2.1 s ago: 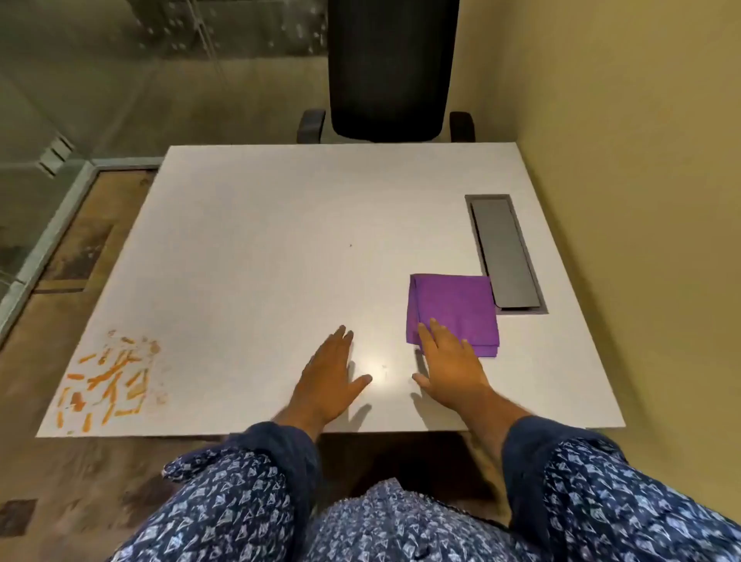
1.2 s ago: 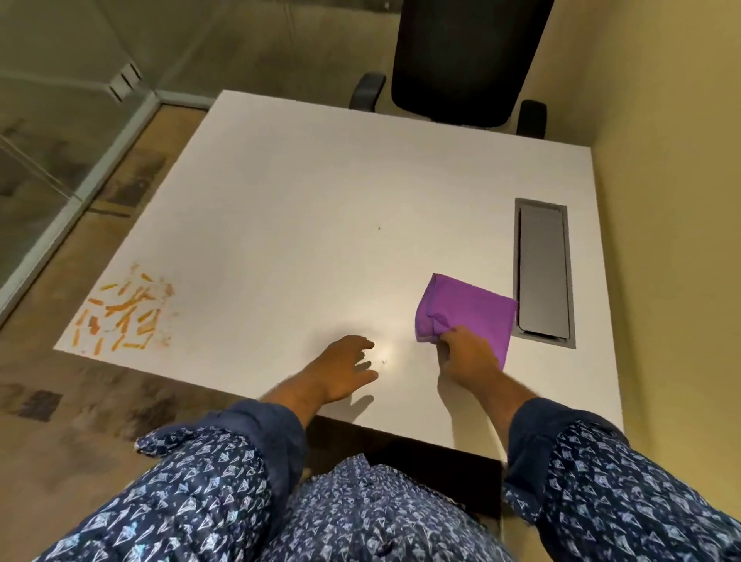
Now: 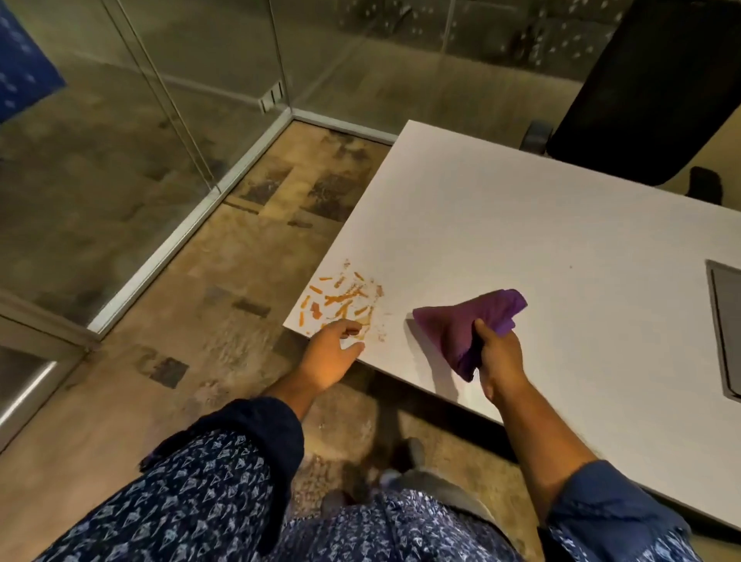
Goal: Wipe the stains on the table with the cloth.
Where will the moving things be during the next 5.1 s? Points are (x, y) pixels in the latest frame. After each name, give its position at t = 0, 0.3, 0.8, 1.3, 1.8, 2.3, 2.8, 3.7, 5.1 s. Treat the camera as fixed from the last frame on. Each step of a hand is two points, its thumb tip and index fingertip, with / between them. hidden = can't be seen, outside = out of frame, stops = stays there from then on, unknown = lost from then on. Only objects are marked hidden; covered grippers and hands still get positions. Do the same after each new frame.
purple microfiber cloth: (465, 326) (457, 279) (426, 280) (413, 295) (392, 287) (381, 283) (368, 285) (303, 296) (338, 277)
left hand: (357, 348)/(356, 332) (328, 311)/(330, 301) (347, 240)/(350, 231) (383, 241)/(396, 223) (385, 237)/(399, 227) (387, 237)/(401, 229) (390, 235)/(403, 229) (389, 237)/(402, 230) (381, 240)/(396, 238)
right hand: (476, 324)/(475, 316) (466, 286)/(461, 289) (411, 302)/(416, 305) (386, 319)/(408, 313) (375, 306)/(364, 306) (358, 286)/(374, 273) (350, 295)/(366, 286) (278, 320)/(297, 308) (319, 288)/(340, 285)

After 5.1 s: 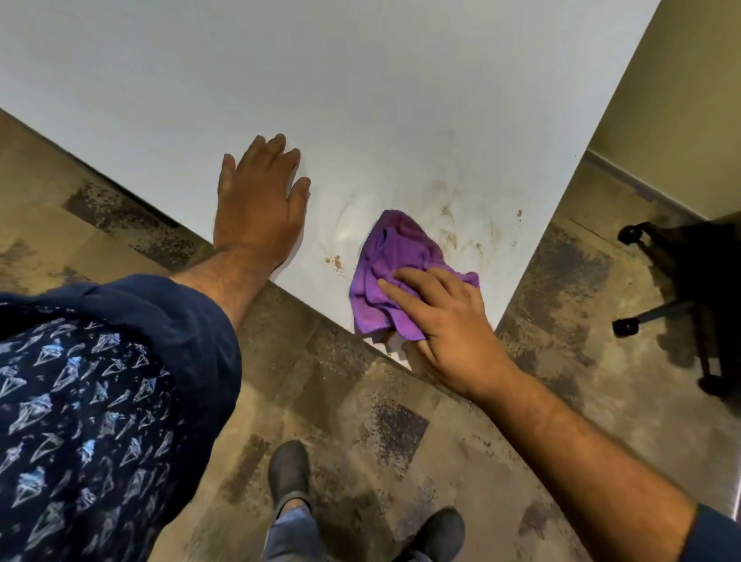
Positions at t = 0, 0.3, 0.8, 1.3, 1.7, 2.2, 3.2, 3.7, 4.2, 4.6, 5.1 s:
purple microfiber cloth: (401, 275) (424, 336) (405, 235) (398, 347) (492, 252) (429, 224) (479, 174) (405, 322) (433, 211) (536, 165) (416, 300)
right hand: (402, 322)/(387, 282) (437, 376)/(415, 338) (400, 255)/(401, 212) (410, 369)/(392, 328) (488, 263)/(494, 229) (426, 242)/(426, 207) (454, 187)/(453, 159) (390, 363)/(365, 325) (435, 236)/(439, 197) (528, 193)/(552, 165) (418, 312)/(421, 276)

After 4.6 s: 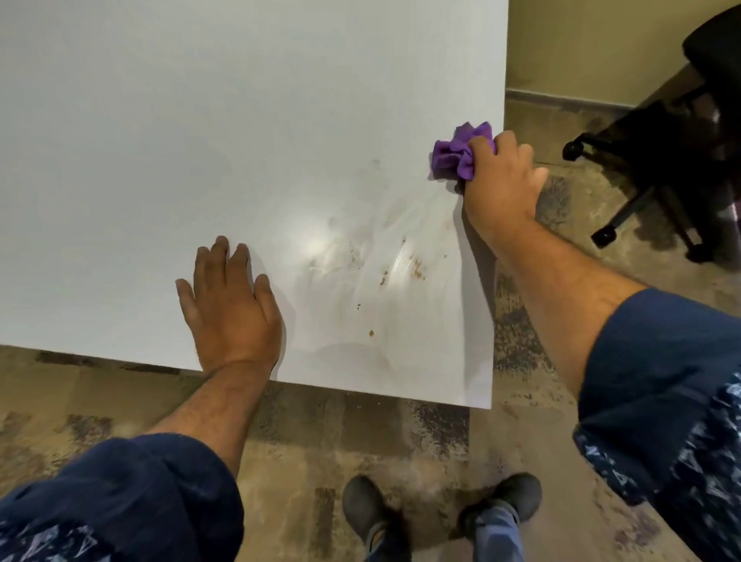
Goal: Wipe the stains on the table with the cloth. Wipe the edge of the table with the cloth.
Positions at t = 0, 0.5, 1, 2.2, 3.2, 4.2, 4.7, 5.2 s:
purple microfiber cloth: (465, 156) (412, 335) (381, 308) (401, 166) (556, 410) (479, 476) (450, 414) (323, 416)
left hand: (249, 280)/(231, 249) (253, 279)/(232, 251) (253, 279)/(232, 251) (252, 279)/(232, 249) (255, 278)/(239, 251) (340, 347)/(345, 292) (327, 342)/(343, 307) (320, 335)/(336, 315)
right hand: (469, 185)/(479, 151) (419, 344)/(407, 313) (382, 337)/(375, 301) (415, 180)/(409, 164) (568, 393)/(556, 370) (490, 462)/(497, 459) (438, 426)/(466, 412) (320, 430)/(339, 409)

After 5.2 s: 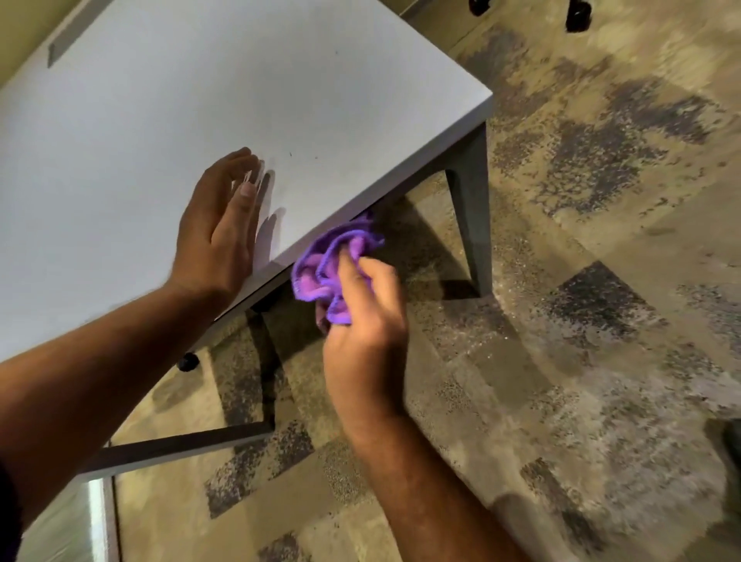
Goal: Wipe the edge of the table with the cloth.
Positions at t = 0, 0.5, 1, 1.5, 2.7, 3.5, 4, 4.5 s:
purple microfiber cloth: (333, 270) (394, 204) (585, 50) outside (457, 55) (497, 76) (388, 28) (506, 39)
left hand: (249, 180)/(257, 159) (244, 180)/(242, 163) outside (381, 18)/(358, 15) (363, 44)/(351, 19) (378, 36)/(372, 11) (374, 39)/(370, 8) (381, 25)/(365, 17)
right hand: (345, 289)/(343, 249) (411, 225)/(405, 172) outside/(542, 9) outside (474, 84)/(438, 31) (497, 77)/(500, 26) (406, 41)/(376, 15) (508, 46)/(479, 1)

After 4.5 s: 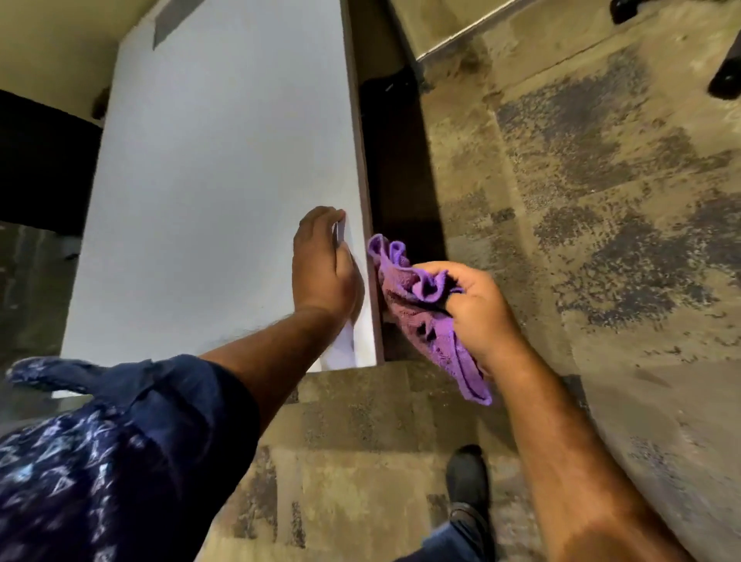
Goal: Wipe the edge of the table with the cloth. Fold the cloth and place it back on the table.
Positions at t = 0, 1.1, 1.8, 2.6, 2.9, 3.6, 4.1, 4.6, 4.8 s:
purple microfiber cloth: (421, 307) (308, 154) (261, 345) (293, 208) (269, 346) (300, 338) (261, 229) (269, 61) outside
left hand: (341, 245)/(342, 218) (219, 302)/(207, 279) (192, 328)/(187, 308) (196, 328)/(192, 309) (204, 328)/(197, 308) (337, 436)/(307, 419) (203, 349)/(237, 325) (202, 123)/(183, 119) outside/(163, 30)
right hand: (431, 301)/(408, 274) (315, 187)/(299, 154) (253, 383)/(232, 351) (301, 222)/(279, 199) (277, 352)/(257, 342) (317, 361)/(288, 377) (197, 180)/(235, 224) outside/(232, 75) outside

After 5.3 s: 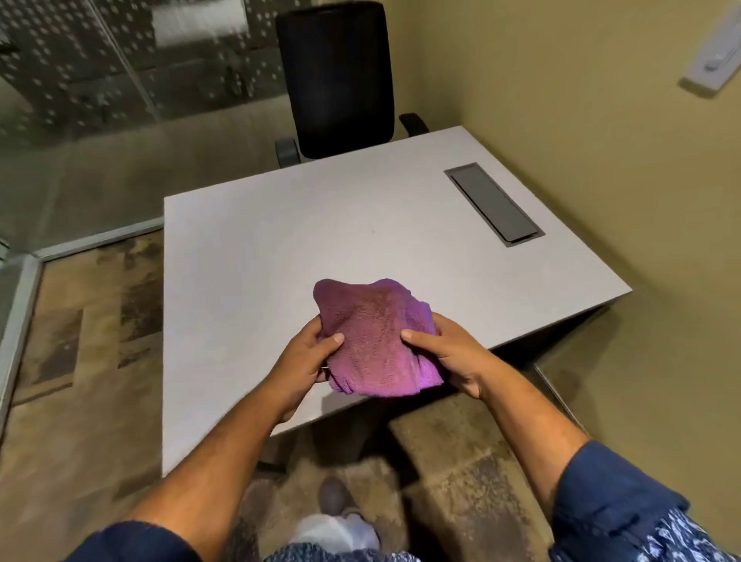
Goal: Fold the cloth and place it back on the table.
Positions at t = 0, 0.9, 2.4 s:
purple microfiber cloth: (375, 338) (444, 264) (498, 257)
left hand: (341, 339)/(349, 316) (436, 257)/(420, 256) (479, 237)/(478, 239)
right hand: (401, 335)/(395, 322) (460, 253)/(475, 253) (505, 269)/(494, 239)

